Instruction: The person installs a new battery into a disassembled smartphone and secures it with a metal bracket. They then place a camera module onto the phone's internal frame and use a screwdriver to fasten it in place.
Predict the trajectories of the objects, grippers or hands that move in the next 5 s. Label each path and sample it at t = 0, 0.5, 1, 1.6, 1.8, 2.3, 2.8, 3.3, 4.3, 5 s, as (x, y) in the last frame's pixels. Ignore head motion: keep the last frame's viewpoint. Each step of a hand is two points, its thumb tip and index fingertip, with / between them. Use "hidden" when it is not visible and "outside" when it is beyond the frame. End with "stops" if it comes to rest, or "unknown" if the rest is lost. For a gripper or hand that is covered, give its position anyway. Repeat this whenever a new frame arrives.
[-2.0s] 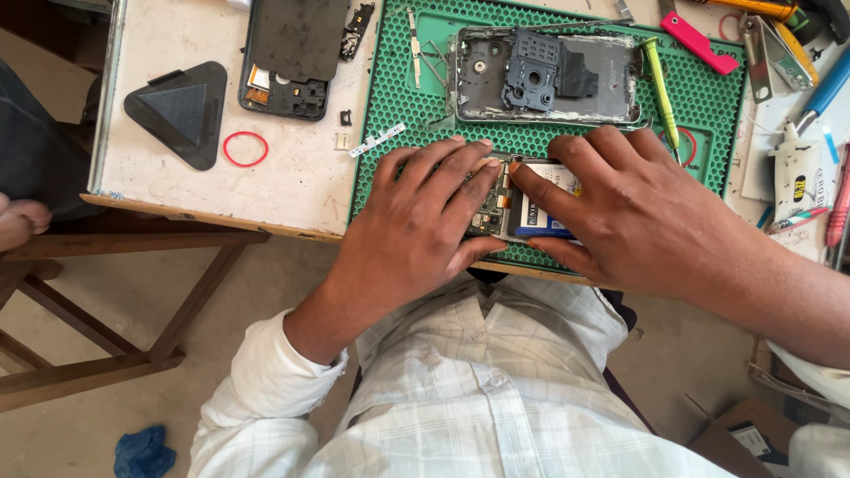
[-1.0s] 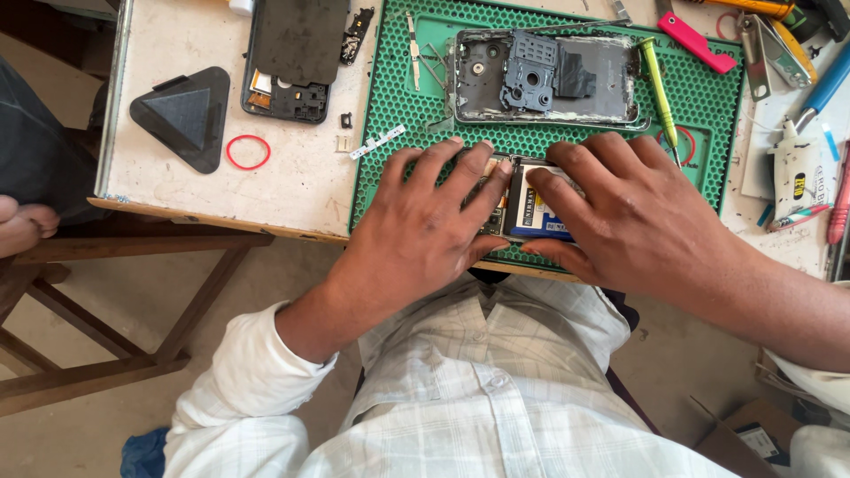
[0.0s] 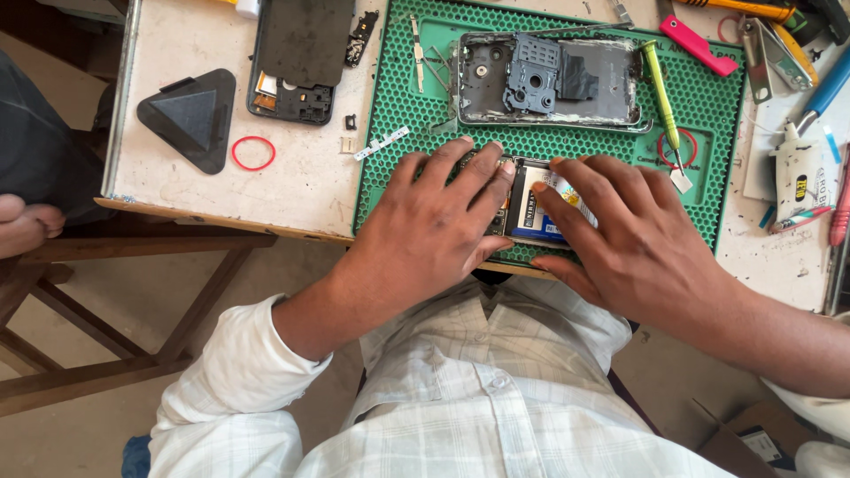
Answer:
opened smartphone with battery: (537, 203) (545, 196) (541, 197) (537, 198) (534, 196) (523, 198) (518, 199) (527, 196) (536, 193) (535, 193)
left hand: (505, 248)/(505, 164) (509, 244)/(505, 152) (508, 244)/(508, 156) (504, 240)/(500, 164) (506, 240)/(500, 160) (488, 243)/(489, 165) (485, 244)/(484, 170) (493, 240)/(491, 162) (504, 239)/(502, 156) (506, 242)/(505, 157)
right hand: (537, 262)/(544, 189) (543, 293)/(554, 189) (541, 275)/(553, 187) (554, 261)/(550, 186) (557, 253)/(548, 185) (555, 249)/(534, 189) (552, 249)/(532, 188) (555, 250)/(539, 187) stops

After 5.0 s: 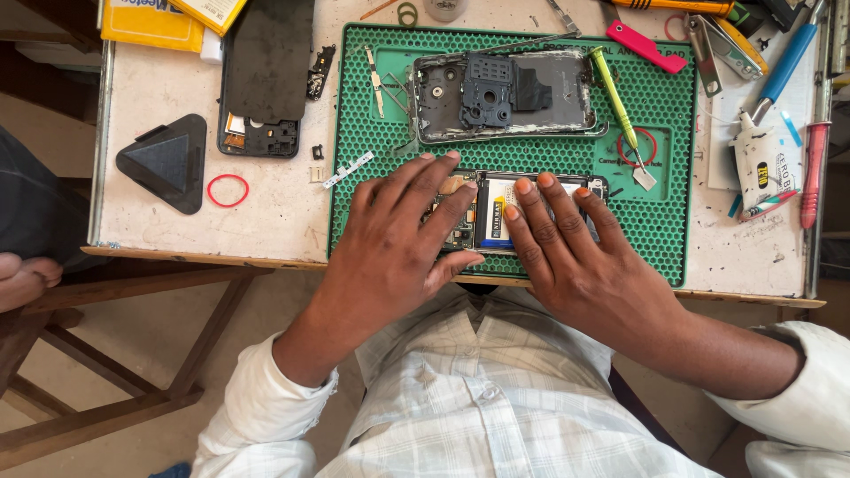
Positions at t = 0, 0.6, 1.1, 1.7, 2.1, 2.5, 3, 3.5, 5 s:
thin grey phone frame: (506, 90) (506, 90) (506, 90) (506, 89) (504, 87) (506, 79) (500, 92) (495, 88) (485, 86)
left hand: (481, 262)/(470, 184) outside/(590, 473) unknown
right hand: (535, 263)/(516, 205) (538, 263)/(515, 203) (539, 264)/(520, 204) (567, 56)/(567, 25) (561, 36)/(559, 33) (571, 20)/(576, 13) (560, 36)/(561, 27) (557, 39)/(568, 28) (558, 62)/(563, 32)

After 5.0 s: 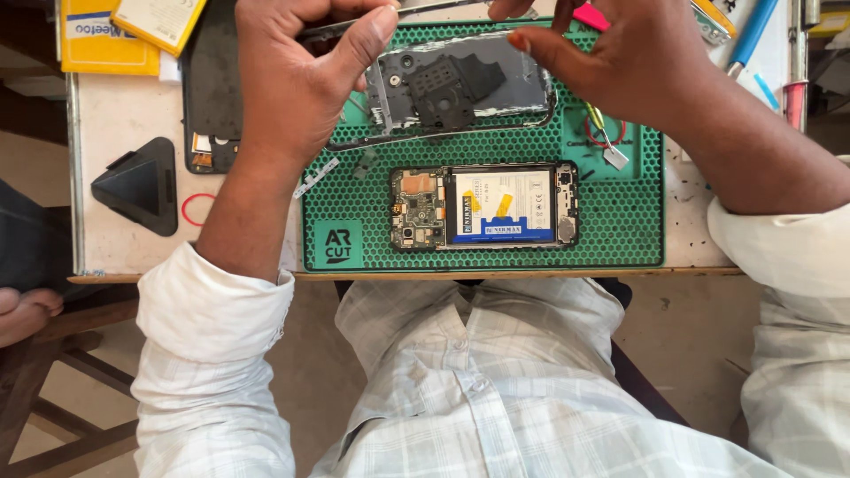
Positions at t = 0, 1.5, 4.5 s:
thin grey phone frame: (445, 76) (450, 77) (469, 65)
left hand: (388, 18)/(388, 12) (400, 25)/(402, 32) (420, 131)/(394, 15)
right hand: (521, 42)/(522, 11) (498, 1)/outside (532, 105)/outside

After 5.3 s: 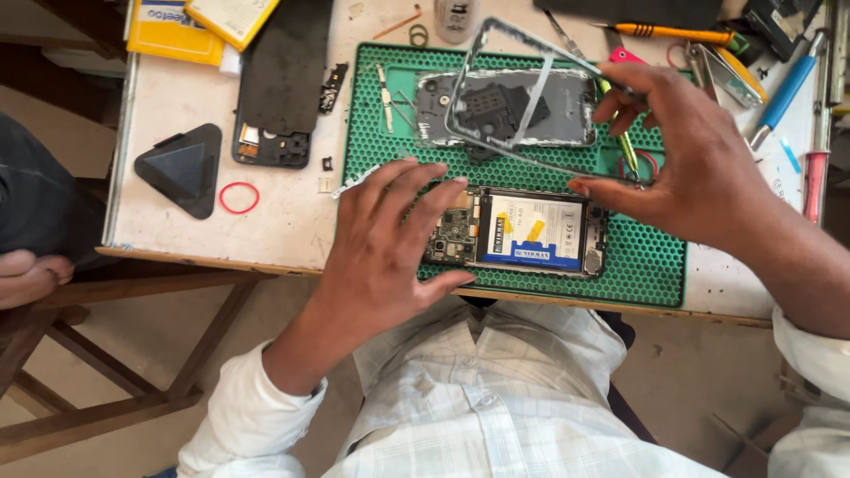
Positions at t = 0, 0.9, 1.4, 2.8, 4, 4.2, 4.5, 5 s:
opened smartphone with battery: (513, 230) (514, 189) (501, 187) stops
thin grey phone frame: (545, 110) (535, 103) (527, 132) (505, 163) (497, 180) (497, 180) (500, 180) (509, 180)
left hand: (464, 286)/(458, 184) (470, 234)/(439, 132) (475, 216)/(409, 85) (467, 217)/(443, 112) (468, 229)/(429, 126) (467, 230)/(428, 127) (467, 228)/(431, 129) (471, 226)/(441, 139)
right hand: (580, 191)/(609, 69) (576, 189)/(602, 66) (563, 199)/(572, 81) (535, 216)/(533, 108) (532, 227)/(538, 108) (533, 225)/(538, 113) (539, 219)/(546, 119) (571, 154)/(571, 101)

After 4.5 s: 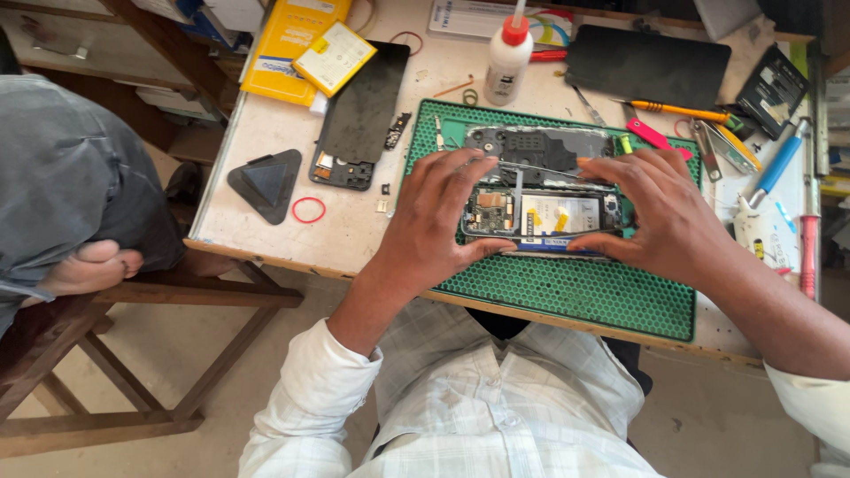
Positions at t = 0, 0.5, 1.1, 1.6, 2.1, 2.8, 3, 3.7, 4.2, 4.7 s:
thin grey phone frame: (545, 212) (552, 213) (566, 214) (556, 221) (555, 223) (554, 223) (554, 224) (555, 231) (547, 234) (545, 231)
left hand: (511, 254)/(491, 160) (515, 252)/(498, 170) (507, 243)/(502, 176) (497, 226)/(499, 180) (490, 224)/(499, 185) (489, 224)/(502, 192) (490, 222)/(503, 193) (490, 223)/(500, 195) (455, 222)/(495, 201) (451, 208)/(485, 181)
right hand: (576, 253)/(588, 164) (608, 196)/(609, 151) (613, 188)/(610, 174) (607, 190)/(602, 174) (606, 192)/(602, 179) (612, 193)/(607, 176) (613, 191)/(612, 174) (605, 198)/(604, 184) (598, 203)/(595, 191) (592, 202)/(591, 190)

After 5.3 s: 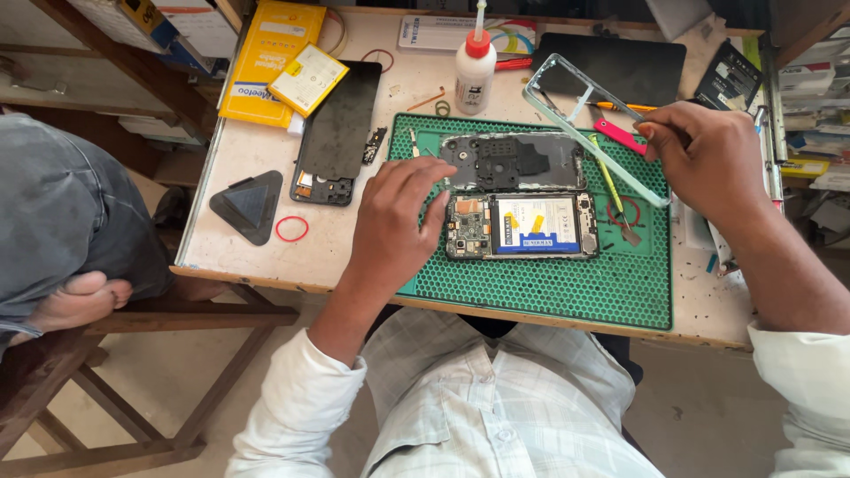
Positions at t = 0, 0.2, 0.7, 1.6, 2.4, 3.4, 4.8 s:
black camera and motherboard cover: (506, 163) (506, 163) (507, 163) (510, 161) (501, 177) (481, 230) (479, 231)
left hand: (444, 195)/(449, 169) (473, 193)/(476, 140) (488, 194)/(489, 137) (493, 193)/(504, 141) (473, 166)/(476, 144) (423, 218)/(411, 190) (475, 277)/(459, 230)
right hand: (643, 126)/(647, 127) (645, 126)/(652, 128) (660, 121)/(666, 121) (657, 125)/(673, 118) (585, 192)/(597, 138) (499, 269)/(489, 210) (494, 275)/(480, 212)

